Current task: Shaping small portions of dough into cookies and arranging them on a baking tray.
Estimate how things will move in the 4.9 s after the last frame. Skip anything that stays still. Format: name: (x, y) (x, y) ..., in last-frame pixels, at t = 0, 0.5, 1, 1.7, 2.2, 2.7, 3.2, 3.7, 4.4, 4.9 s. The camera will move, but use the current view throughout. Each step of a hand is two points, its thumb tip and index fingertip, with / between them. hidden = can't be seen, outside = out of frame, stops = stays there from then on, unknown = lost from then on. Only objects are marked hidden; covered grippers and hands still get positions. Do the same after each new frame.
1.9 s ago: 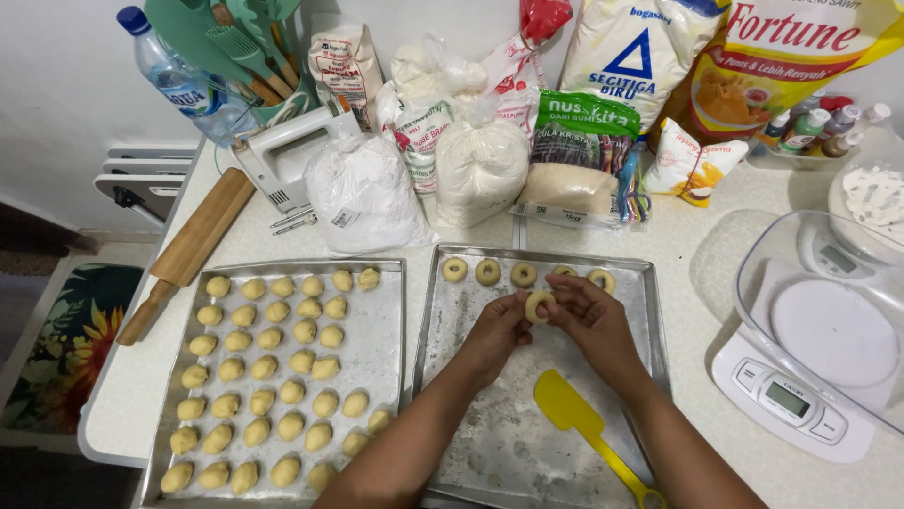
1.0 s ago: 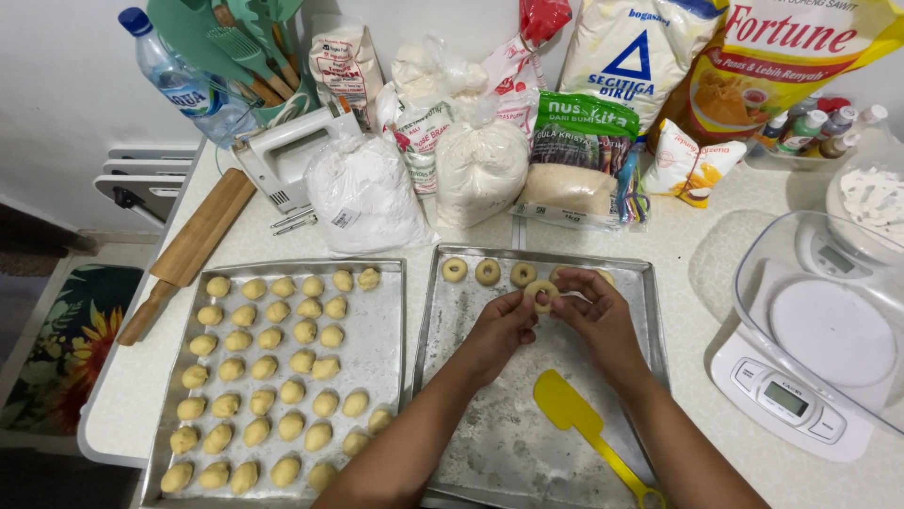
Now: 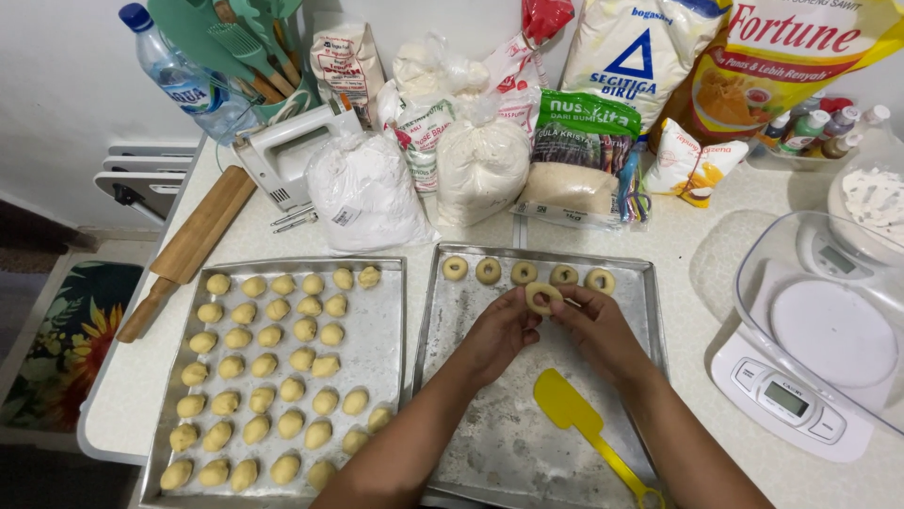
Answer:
pale yellow dough ring: (542, 298) (548, 305) (553, 307) (555, 306) (551, 302) (550, 300) (544, 306) (551, 314) (544, 304) (603, 275)
left hand: (524, 284)/(540, 300) (527, 291)/(545, 303) (532, 293)/(556, 302) (538, 299)/(554, 313) (531, 293)/(547, 310) (530, 289)/(548, 290) (538, 291)/(547, 318) (543, 299)/(560, 315) (513, 276)/(544, 304) (536, 297)/(546, 298)
right hand: (548, 301)/(540, 289) (548, 310)/(540, 312) (570, 299)/(557, 318) (569, 292)/(549, 304) (574, 294)/(560, 313) (565, 295)/(557, 288) (549, 302)/(541, 284) (554, 296)/(543, 288) (556, 294)/(551, 286) (611, 271)/(617, 261)

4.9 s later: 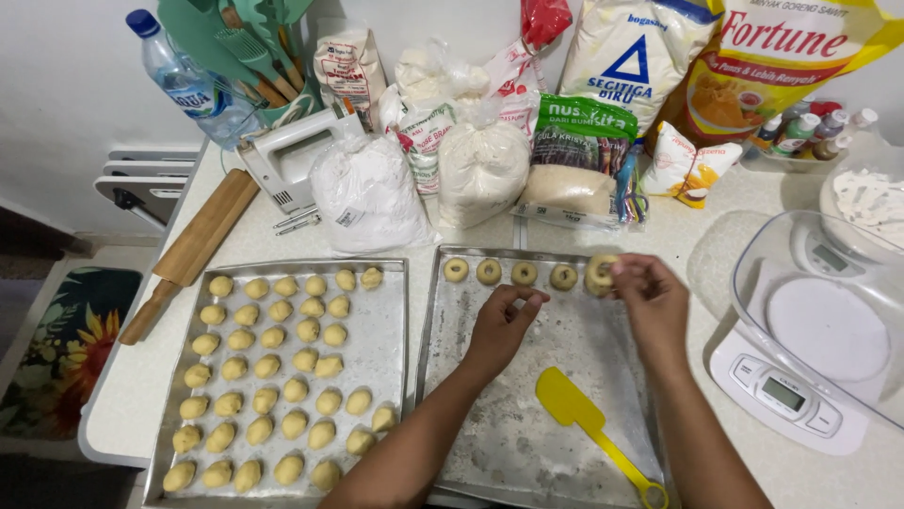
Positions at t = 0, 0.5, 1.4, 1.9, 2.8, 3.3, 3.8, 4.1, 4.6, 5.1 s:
pale yellow dough ring: (603, 271) (615, 281) (500, 317) (452, 303) (446, 306) (452, 301) stops
small pale yellow dough ball: (371, 277) (371, 277) (371, 277) (371, 277) (371, 277) (421, 281) (483, 285) (538, 297) (544, 305) (538, 299)
left hand: (537, 294)/(547, 295) (461, 261)/(466, 252) (435, 345)/(444, 332) (403, 356)/(413, 348) (374, 348)/(377, 339) (376, 294)/(370, 277) (492, 302)/(481, 275) (538, 314)/(529, 287) (535, 306)/(536, 306) (529, 300)/(525, 281)
right hand: (611, 267)/(616, 259) (622, 275)/(625, 269) (499, 312)/(497, 306) (459, 288)/(453, 284) (456, 319)/(438, 298) (514, 314)/(509, 271) (552, 281)/(545, 267) (530, 300)/(528, 282) (544, 292)/(544, 283) (536, 308)/(526, 287)

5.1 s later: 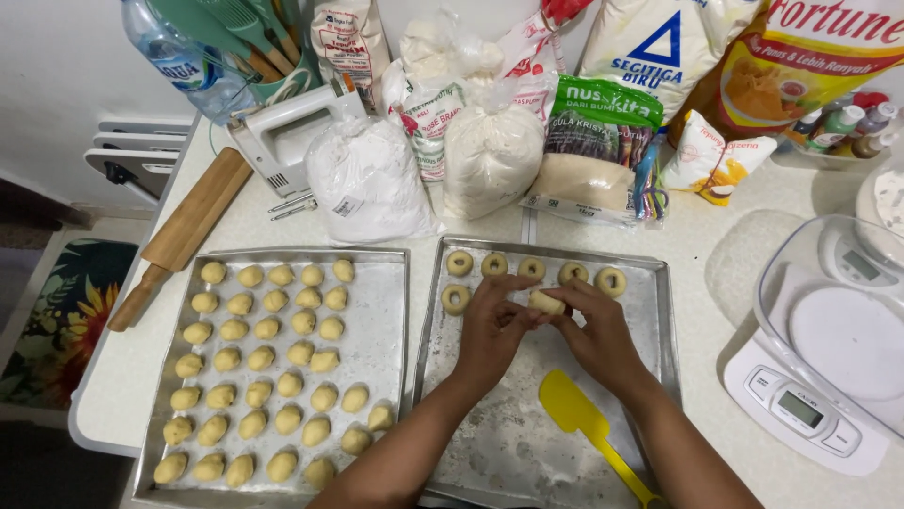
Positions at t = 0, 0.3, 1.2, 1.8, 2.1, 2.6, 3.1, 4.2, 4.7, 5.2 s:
left hand: (538, 304)/(534, 283) (524, 298)/(527, 296) (545, 306)/(529, 279) (527, 295)/(531, 289) (527, 292)/(524, 287) (544, 311)/(543, 293) (544, 311)/(535, 303) (529, 302)/(528, 298) (527, 295)/(520, 286) (544, 300)/(533, 293)
right hand: (544, 311)/(535, 289) (539, 306)/(530, 289) (558, 284)/(542, 285) (540, 303)/(536, 291) (547, 292)/(541, 281) (549, 298)/(552, 285) (549, 297)/(544, 287) (533, 309)/(537, 284) (531, 312)/(533, 288) (539, 306)/(536, 284)

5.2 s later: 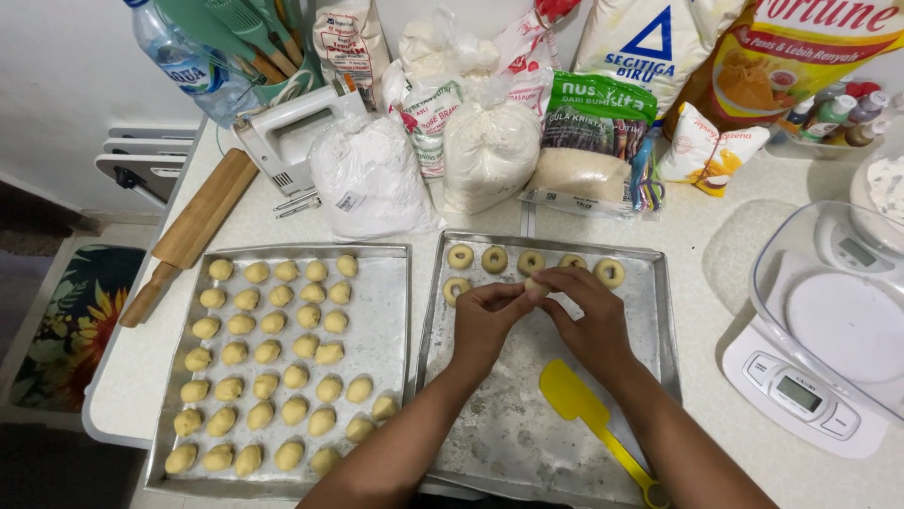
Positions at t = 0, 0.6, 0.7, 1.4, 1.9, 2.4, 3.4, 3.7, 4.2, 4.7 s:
right hand: (537, 296)/(534, 274) (539, 296)/(536, 260) (529, 307)/(531, 261) (532, 301)/(551, 245) (534, 299)/(548, 251) (527, 306)/(539, 252) (555, 287)/(572, 241) (556, 285)/(572, 240) (528, 300)/(529, 276) (526, 292)/(521, 286)

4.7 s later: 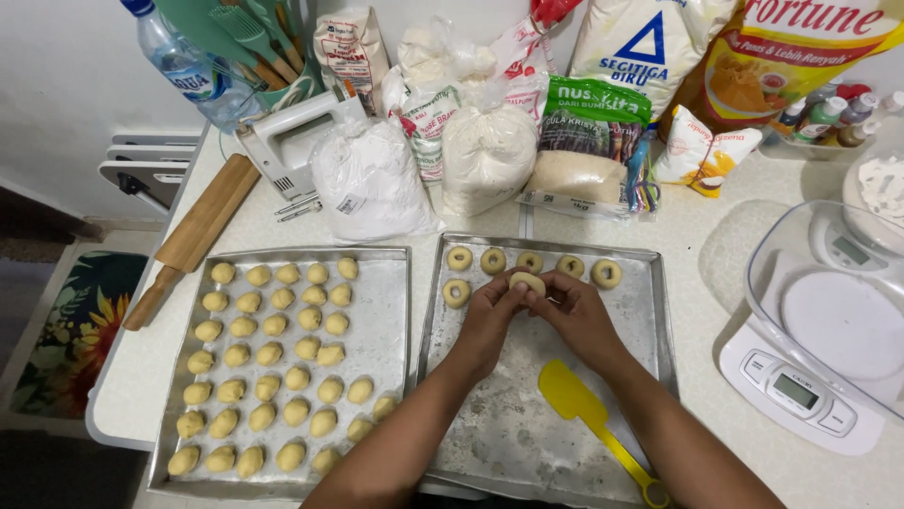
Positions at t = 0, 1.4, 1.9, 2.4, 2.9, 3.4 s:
left hand: (527, 280)/(539, 282) (530, 286)/(539, 295) (537, 290)/(535, 295) (530, 290)/(532, 295) (525, 289)/(536, 304) (522, 287)/(539, 300)

